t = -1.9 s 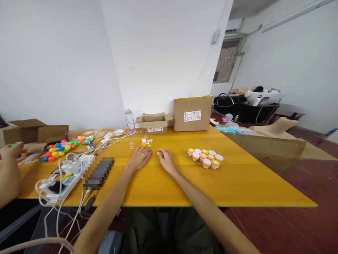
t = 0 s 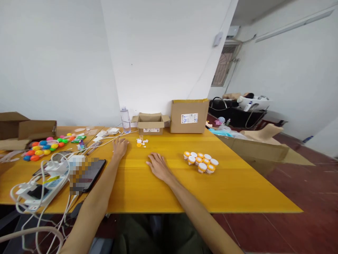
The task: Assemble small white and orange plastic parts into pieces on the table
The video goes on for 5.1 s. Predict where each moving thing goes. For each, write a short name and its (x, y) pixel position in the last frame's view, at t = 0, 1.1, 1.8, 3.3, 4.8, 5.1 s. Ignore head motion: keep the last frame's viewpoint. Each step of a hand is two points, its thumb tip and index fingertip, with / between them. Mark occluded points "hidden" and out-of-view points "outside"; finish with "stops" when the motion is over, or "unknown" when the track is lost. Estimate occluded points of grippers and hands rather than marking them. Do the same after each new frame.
left hand: (128, 143)/(130, 143) (128, 151)/(127, 147) (128, 151)/(127, 148) (125, 148)/(119, 141) (152, 161)/(154, 159) (152, 162)/(153, 161)
right hand: (147, 162)/(146, 159) (146, 164)/(145, 159) (146, 164)/(146, 159) (160, 160)/(161, 160) (150, 161)/(153, 157) (150, 159)/(152, 159)

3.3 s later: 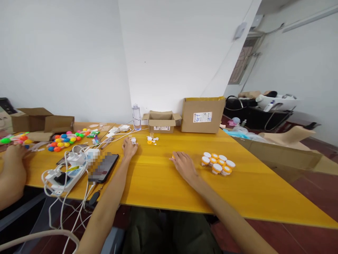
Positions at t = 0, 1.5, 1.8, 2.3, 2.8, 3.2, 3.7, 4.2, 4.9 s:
left hand: (135, 144)/(130, 138) (162, 158)/(164, 157) (162, 159)/(163, 158) (163, 160)/(163, 158) (164, 159)/(163, 159) (164, 160)/(162, 156) (164, 157)/(162, 156) (162, 150)/(160, 159) (163, 154)/(162, 155)
right hand: (171, 158)/(171, 158) (161, 158)/(163, 154) (161, 156)/(162, 156) (160, 158)/(160, 154) (162, 157)/(159, 152) (160, 158)/(160, 153) (161, 158)/(161, 153) stops

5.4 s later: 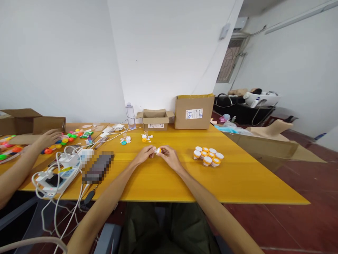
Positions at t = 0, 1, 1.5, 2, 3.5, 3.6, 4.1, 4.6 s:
left hand: (157, 147)/(153, 155) (155, 144)/(152, 160) (156, 145)/(156, 151) (158, 150)/(157, 150) (158, 148)/(157, 153) (157, 147)/(157, 150) (158, 149)/(156, 151) (157, 147)/(155, 153)

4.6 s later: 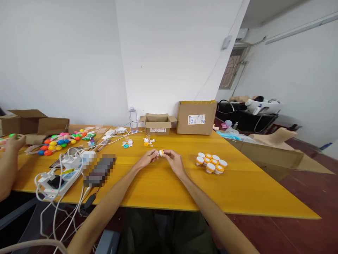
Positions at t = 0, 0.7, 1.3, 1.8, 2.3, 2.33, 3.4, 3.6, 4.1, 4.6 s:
left hand: (160, 151)/(157, 157) (161, 154)/(159, 155) (160, 150)/(158, 157) (164, 160)/(159, 155) (160, 160)/(160, 154) (160, 160)/(160, 154) (162, 154)/(162, 154) (162, 154)/(160, 156) (162, 157)/(162, 153) (162, 158)/(162, 153)

